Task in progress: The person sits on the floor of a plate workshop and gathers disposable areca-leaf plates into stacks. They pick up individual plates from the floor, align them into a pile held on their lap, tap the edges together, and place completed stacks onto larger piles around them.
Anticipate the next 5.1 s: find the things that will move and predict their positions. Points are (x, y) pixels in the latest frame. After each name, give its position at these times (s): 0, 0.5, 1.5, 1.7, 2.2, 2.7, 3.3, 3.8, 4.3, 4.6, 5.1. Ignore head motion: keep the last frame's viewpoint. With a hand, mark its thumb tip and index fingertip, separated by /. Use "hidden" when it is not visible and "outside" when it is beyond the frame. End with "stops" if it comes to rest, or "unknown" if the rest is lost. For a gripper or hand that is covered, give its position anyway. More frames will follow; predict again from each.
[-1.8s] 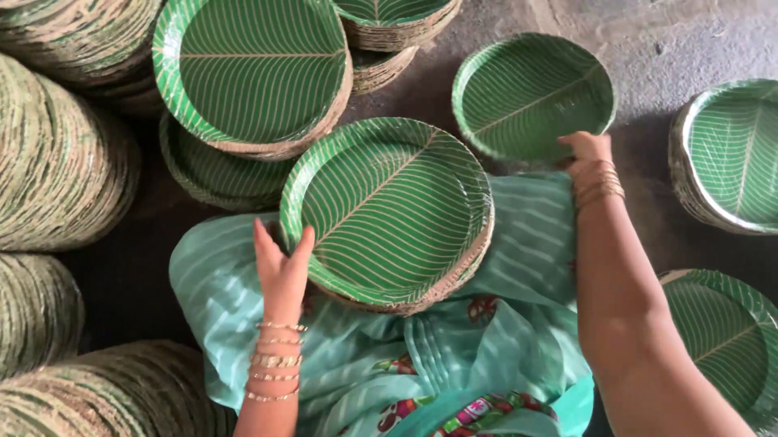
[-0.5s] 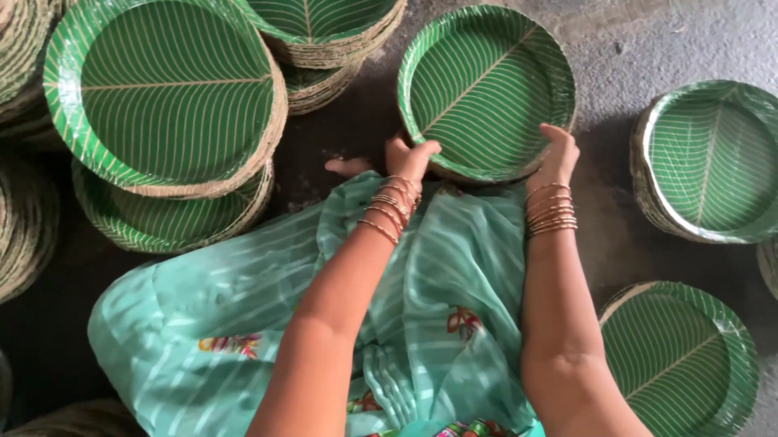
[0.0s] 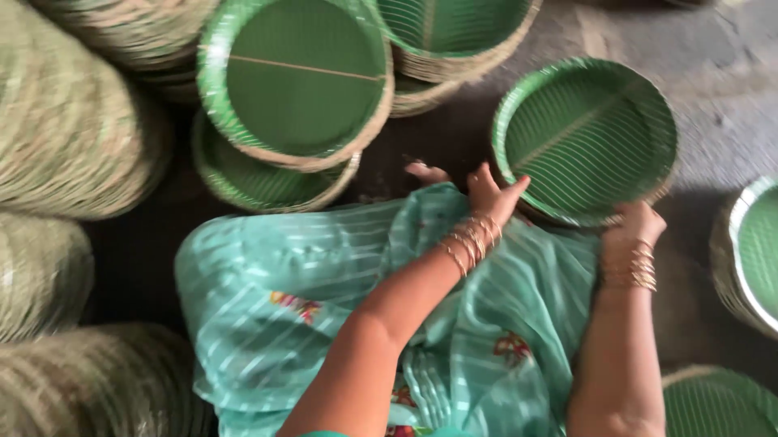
stack of green leaf-print plates: (585, 142) (584, 168) (584, 168) (584, 168) (584, 168) hidden hidden hidden hidden hidden hidden
stack of green leaf-print plates: (297, 75) (290, 82) (304, 137) (299, 136) (453, 92) (613, 142) (600, 126) (600, 126) (598, 135) (606, 156) (606, 156)
green leaf-print plate: hidden hidden hidden hidden hidden hidden hidden (598, 121) (676, 132) outside outside
left hand: (525, 178)/(485, 162) (338, 137)/(359, 137) (333, 172)/(334, 177) (324, 172)/(327, 175) (420, 185)/(410, 166) (520, 168)/(506, 145) (502, 195)/(502, 181) (509, 199)/(506, 184) (537, 193)/(489, 162) (490, 201)/(461, 172) (489, 206)/(471, 177)
right hand: (620, 203)/(626, 196) (633, 201)/(656, 215) (630, 210)/(680, 224) (631, 212)/(685, 225) (684, 205)/(666, 171) (675, 199)/(684, 190) (538, 203)/(549, 196) (540, 186)/(544, 190) (686, 229)/(683, 223) outside outside

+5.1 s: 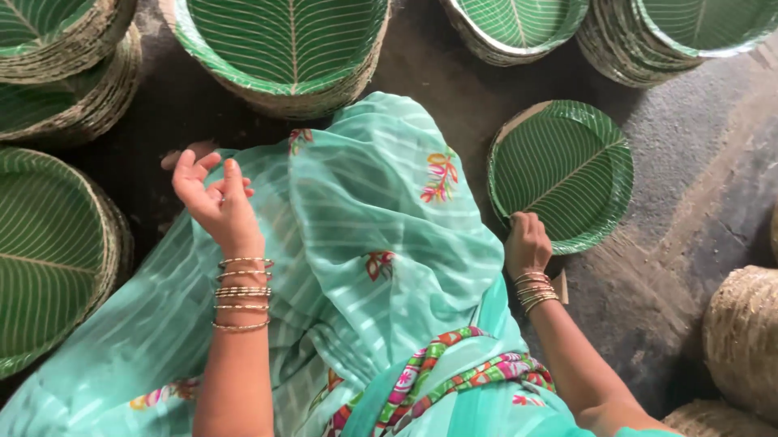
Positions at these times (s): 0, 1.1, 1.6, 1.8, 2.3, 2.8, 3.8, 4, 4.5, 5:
green leaf-print plate: (562, 176) hidden (509, 227) stops
stack of green leaf-print plates: (55, 30) outside outside outside outside (188, 42) (263, 5) (263, 5) (263, 5) hidden
stack of green leaf-print plates: (67, 107) (67, 107) (67, 107) (67, 107) (67, 107) (67, 107) outside outside outside outside
left hand: (232, 165)/(190, 154) (55, 37)/(123, 89) outside/(14, 85) (76, 72)/(58, 70) (244, 73)/(218, 70) (249, 73)/(228, 97) (40, 111)/(73, 148) outside/(19, 136) outside (210, 73)/(181, 67)
right hand: (515, 224)/(512, 219) (410, 214)/(410, 195) (401, 216)/(396, 197) (396, 216)/(392, 196) (401, 209)/(398, 191) (412, 195)/(413, 180) (452, 190)/(455, 173) (440, 213)/(441, 194) (409, 219)/(405, 201) (396, 219)/(392, 199)

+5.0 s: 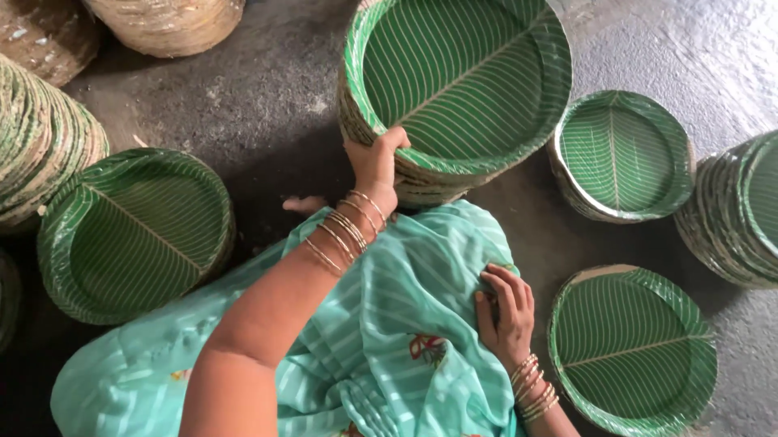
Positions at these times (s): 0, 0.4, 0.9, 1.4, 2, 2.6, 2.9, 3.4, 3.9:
stack of green leaf-print plates: (136, 234) (136, 234) (149, 214) (157, 191) (280, 78) (443, 56) (449, 58) (460, 54) (473, 100)
left hand: (400, 132)/(377, 120) (347, 125)/(297, 130) (101, 269)/(91, 278) (121, 243)/(129, 250) (182, 144)/(182, 123) (352, 74)/(328, 62) (351, 71)/(332, 61) (307, 72)/(330, 74) (337, 125)/(361, 139)
right hand: (480, 293)/(484, 275) (479, 293)/(483, 276) (486, 283)/(490, 273) (489, 285)/(494, 280) (458, 299)/(464, 280) (453, 303)/(459, 286) (456, 301)/(463, 284) (541, 129)/(531, 130) (545, 163)/(522, 149)

